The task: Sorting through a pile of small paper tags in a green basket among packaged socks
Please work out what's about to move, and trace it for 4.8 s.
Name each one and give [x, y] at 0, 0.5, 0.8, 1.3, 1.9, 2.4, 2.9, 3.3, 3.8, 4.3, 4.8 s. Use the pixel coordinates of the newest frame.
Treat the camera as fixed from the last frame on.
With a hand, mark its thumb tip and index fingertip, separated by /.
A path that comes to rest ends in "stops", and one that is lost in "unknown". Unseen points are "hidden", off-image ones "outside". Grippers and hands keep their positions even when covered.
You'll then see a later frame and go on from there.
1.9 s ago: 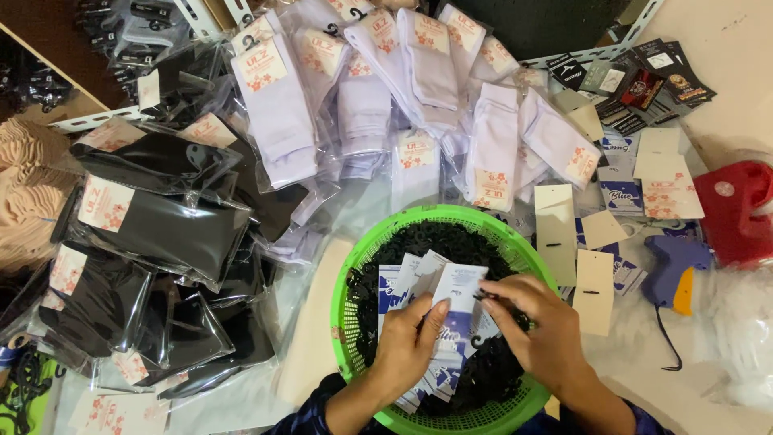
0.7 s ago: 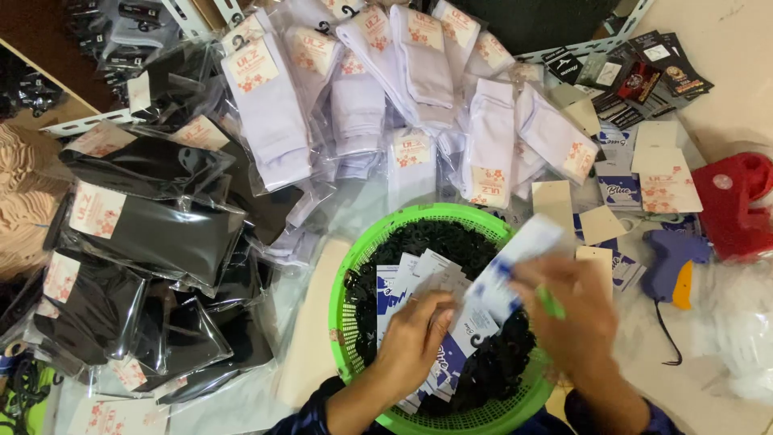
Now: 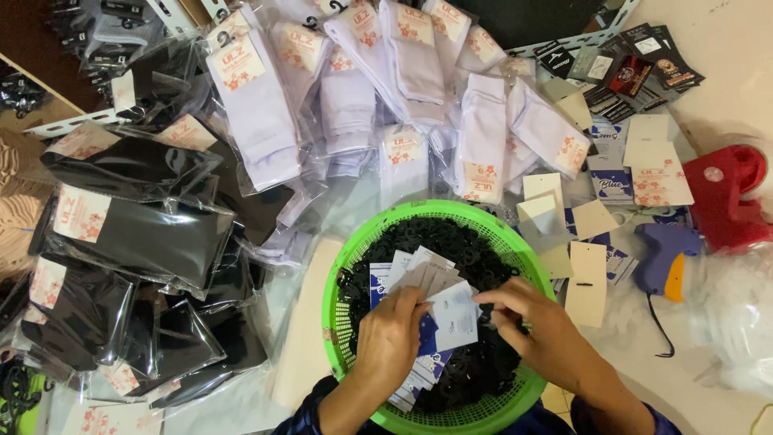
blue and white paper tag: [444, 320] [442, 301] [450, 304] [500, 286] [576, 238] stops
blue and white paper tag: hidden hidden hidden hidden [440, 303] [421, 277] [438, 308] [435, 299] [441, 310] [443, 308] [448, 311]
left hand: [422, 304]/[418, 304] [429, 308]/[431, 311] [439, 315]/[448, 304] [442, 311]/[462, 287] [437, 316]/[434, 297] [407, 292]/[411, 287] [423, 302]/[429, 317] [435, 303]/[437, 307] [442, 314]/[452, 306] [445, 322]/[453, 301] [449, 328]/[456, 306]
right hand: [495, 316]/[473, 302] [464, 314]/[449, 298] [453, 315]/[460, 305] [517, 297]/[512, 294] [486, 308]/[486, 282] [491, 298]/[481, 287] [486, 298]/[477, 280] [480, 317]/[470, 298] [480, 318]/[481, 319] [456, 315]/[454, 312] [463, 320]/[459, 317]

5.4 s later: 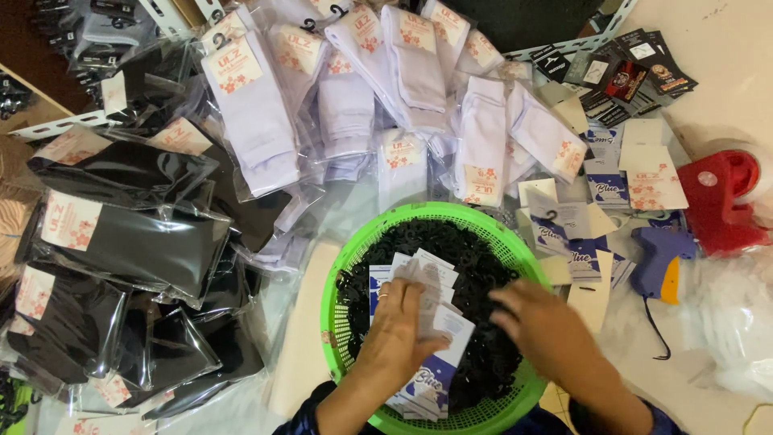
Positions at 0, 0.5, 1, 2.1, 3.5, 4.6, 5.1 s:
blue and white paper tag: hidden [422, 316] [445, 308] [524, 265] [579, 226] stops
left hand: [449, 344]/[423, 285] [411, 290]/[410, 293] [440, 318]/[444, 308] [426, 304]/[420, 303] [422, 302]/[415, 320] [442, 320]/[442, 311] [442, 322]/[454, 313]
right hand: [493, 318]/[490, 295] [484, 325]/[484, 319] [451, 323]/[441, 314] [532, 274]/[547, 260] [508, 311]/[496, 296] [478, 292]/[480, 283] [457, 326]/[459, 320]

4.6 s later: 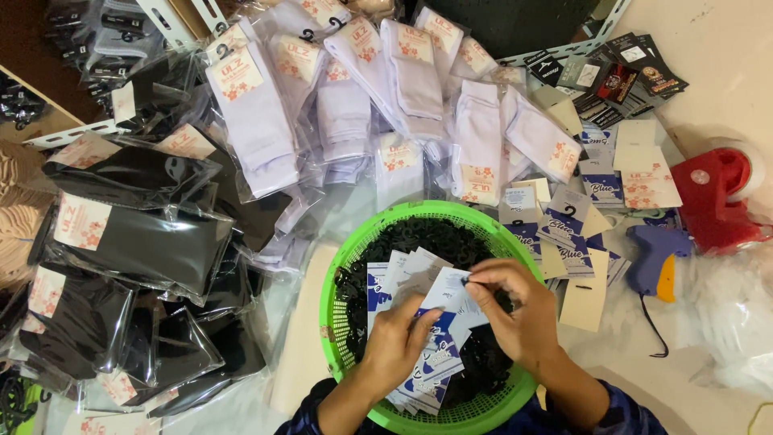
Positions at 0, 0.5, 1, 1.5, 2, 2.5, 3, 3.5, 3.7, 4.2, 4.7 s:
blue and white paper tag: [442, 314] [444, 311] [443, 322] [480, 299] [554, 261] [554, 261] [554, 261] [554, 261] [554, 261] hidden hidden
blue and white paper tag: hidden hidden hidden hidden [435, 301] [420, 283] [444, 306] [450, 313] [451, 315] [536, 256] [582, 290]
left hand: [435, 314]/[436, 305] [435, 315]/[447, 307] [437, 315]/[448, 322] [433, 305]/[445, 286] [436, 313]/[423, 287] [408, 301]/[412, 302] [432, 312]/[432, 323] [441, 322]/[448, 306] [444, 326]/[454, 304] [372, 273]/[388, 267] [460, 335]/[412, 282]
right hand: [469, 286]/[471, 277] [449, 318]/[451, 313] [448, 321]/[444, 318] [494, 306]/[484, 301] [488, 337]/[494, 329] [477, 321]/[473, 293] [455, 318]/[439, 305] [456, 310]/[458, 310] [455, 315]/[454, 313] [496, 288]/[524, 261] [478, 299]/[485, 286]

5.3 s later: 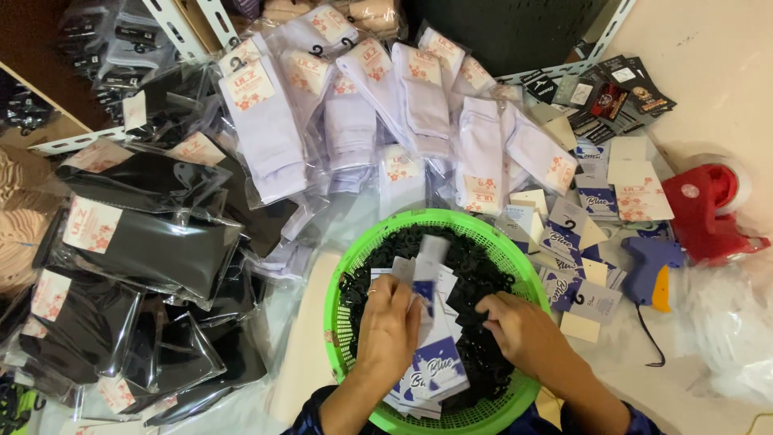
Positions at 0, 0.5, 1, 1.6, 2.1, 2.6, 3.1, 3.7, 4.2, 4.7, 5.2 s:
blue and white paper tag: [425, 285] [436, 294] [455, 325] [460, 327] [460, 320] [504, 288] [551, 237] stops
blue and white paper tag: hidden hidden hidden hidden hidden hidden [427, 314] [428, 316] [443, 319] [461, 311] [577, 248]
left hand: [415, 299]/[412, 292] [432, 309]/[434, 286] [443, 320]/[437, 324] [451, 329]/[453, 327] [449, 329]/[448, 331] [444, 317]/[450, 296] [417, 317]/[404, 280] [416, 311]/[406, 291] [425, 315]/[426, 315] [432, 320]/[439, 321] [443, 334]/[411, 293]
right hand: [489, 325]/[482, 314] [481, 317]/[478, 311] [466, 325]/[466, 316] [466, 321]/[451, 299] [457, 313]/[462, 319] [510, 295]/[507, 296] [485, 316]/[481, 316] [482, 321]/[476, 314] [443, 328]/[441, 317] [473, 319]/[467, 314] [486, 328]/[488, 325]

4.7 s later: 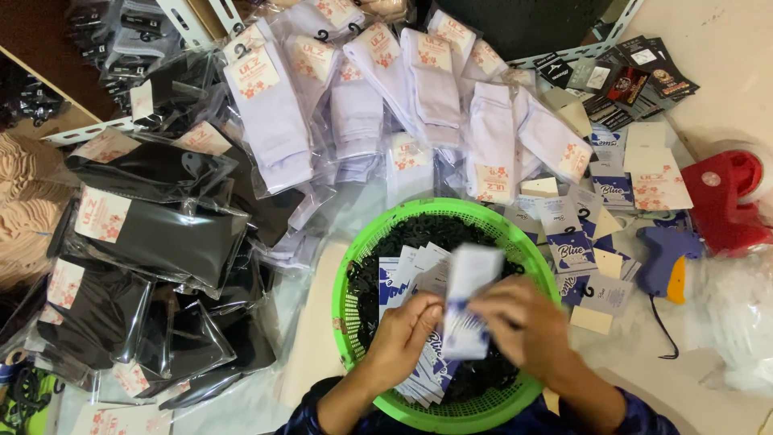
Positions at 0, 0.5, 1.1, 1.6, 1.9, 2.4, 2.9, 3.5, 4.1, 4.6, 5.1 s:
blue and white paper tag: [469, 302] [592, 237] stops
blue and white paper tag: hidden [445, 317] [428, 310] [454, 341] [449, 316] [434, 312] [443, 315] [444, 331] [556, 229] stops
left hand: [439, 312]/[446, 312] [451, 325]/[418, 284] [444, 323]/[423, 290] [444, 332]/[452, 329] [444, 327]/[450, 312] [428, 312]/[431, 297] [429, 307]/[405, 253] [436, 311]/[420, 346] [438, 315]/[437, 296] [430, 303]/[431, 319] [421, 297]/[429, 299]
right hand: [481, 310]/[474, 305] [494, 319]/[497, 316] [490, 310]/[492, 306] [466, 325]/[449, 313] [467, 314]/[458, 298] [460, 313]/[442, 301] [446, 323]/[448, 311] [442, 338]/[438, 332] [491, 310]/[487, 307] [455, 316]/[453, 306] [479, 306]/[475, 302]

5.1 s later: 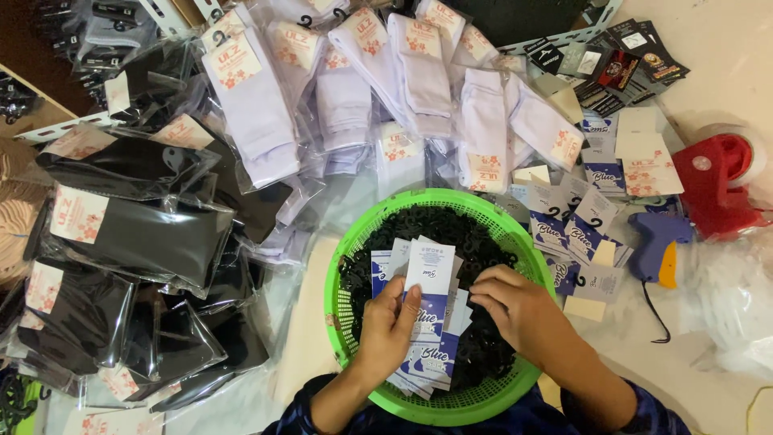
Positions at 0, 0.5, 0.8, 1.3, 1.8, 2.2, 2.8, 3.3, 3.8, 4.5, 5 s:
blue and white paper tag: [426, 291] [448, 279] [444, 281] [444, 282] [451, 281] [458, 286] [535, 210] stops
blue and white paper tag: hidden hidden hidden hidden hidden hidden [437, 307] [439, 282] [431, 275] [437, 299] [441, 289]
left hand: [417, 290]/[424, 292] [440, 272]/[431, 291] [435, 274]/[440, 275] [435, 278]/[443, 274] [437, 283]/[445, 291] [444, 285]/[457, 298] [442, 312]/[421, 277] [445, 309]/[420, 254] [433, 296]/[426, 277] [423, 281]/[421, 290] [439, 297]/[438, 282]
right hand: [475, 298]/[471, 294] [482, 314]/[477, 305] [478, 319]/[470, 299] [490, 275]/[480, 258] [448, 285]/[450, 280] [459, 298]/[459, 290] [490, 293]/[490, 292] [484, 277]/[481, 268] [502, 281]/[503, 256] [455, 295]/[443, 285] [452, 304]/[448, 280]

